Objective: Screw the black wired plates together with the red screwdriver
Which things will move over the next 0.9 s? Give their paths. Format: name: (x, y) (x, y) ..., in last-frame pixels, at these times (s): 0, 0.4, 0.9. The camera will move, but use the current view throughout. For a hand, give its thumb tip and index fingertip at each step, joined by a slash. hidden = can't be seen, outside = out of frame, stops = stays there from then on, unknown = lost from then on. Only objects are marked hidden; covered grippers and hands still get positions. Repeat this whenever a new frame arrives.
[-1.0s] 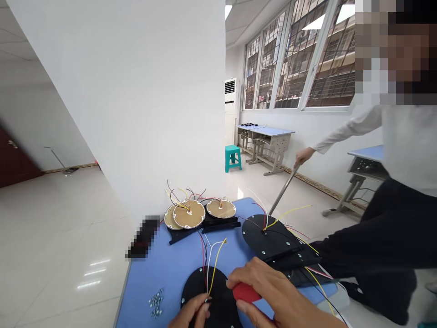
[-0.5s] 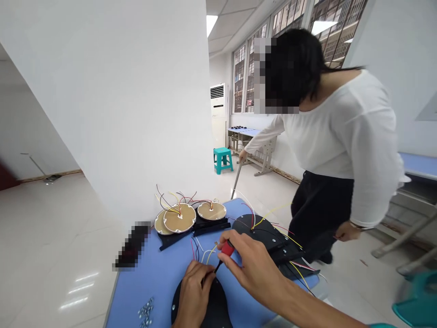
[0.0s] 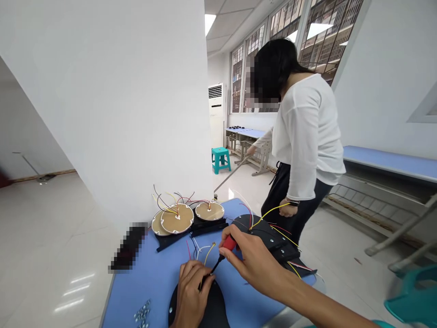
red-handled screwdriver: (224, 251) (223, 256) (219, 263)
right hand: (222, 248)/(222, 246) (223, 259)/(220, 259) (221, 266)/(214, 270)

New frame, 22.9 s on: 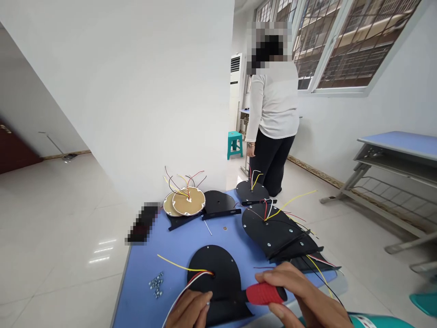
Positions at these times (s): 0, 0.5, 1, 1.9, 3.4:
red-handled screwdriver: hidden (243, 290) (231, 299) (217, 302) hidden

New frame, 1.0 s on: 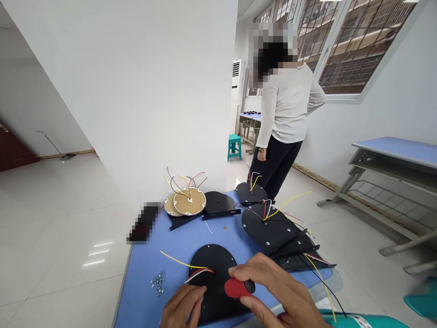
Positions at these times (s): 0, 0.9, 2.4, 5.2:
red-handled screwdriver: (234, 289) (220, 293) hidden (231, 262)
black rounded plate: hidden (213, 280) hidden (205, 273)
right hand: (245, 292)/(233, 275) (227, 296)/(217, 287) (191, 315)/(195, 298) (231, 266)/(221, 246)

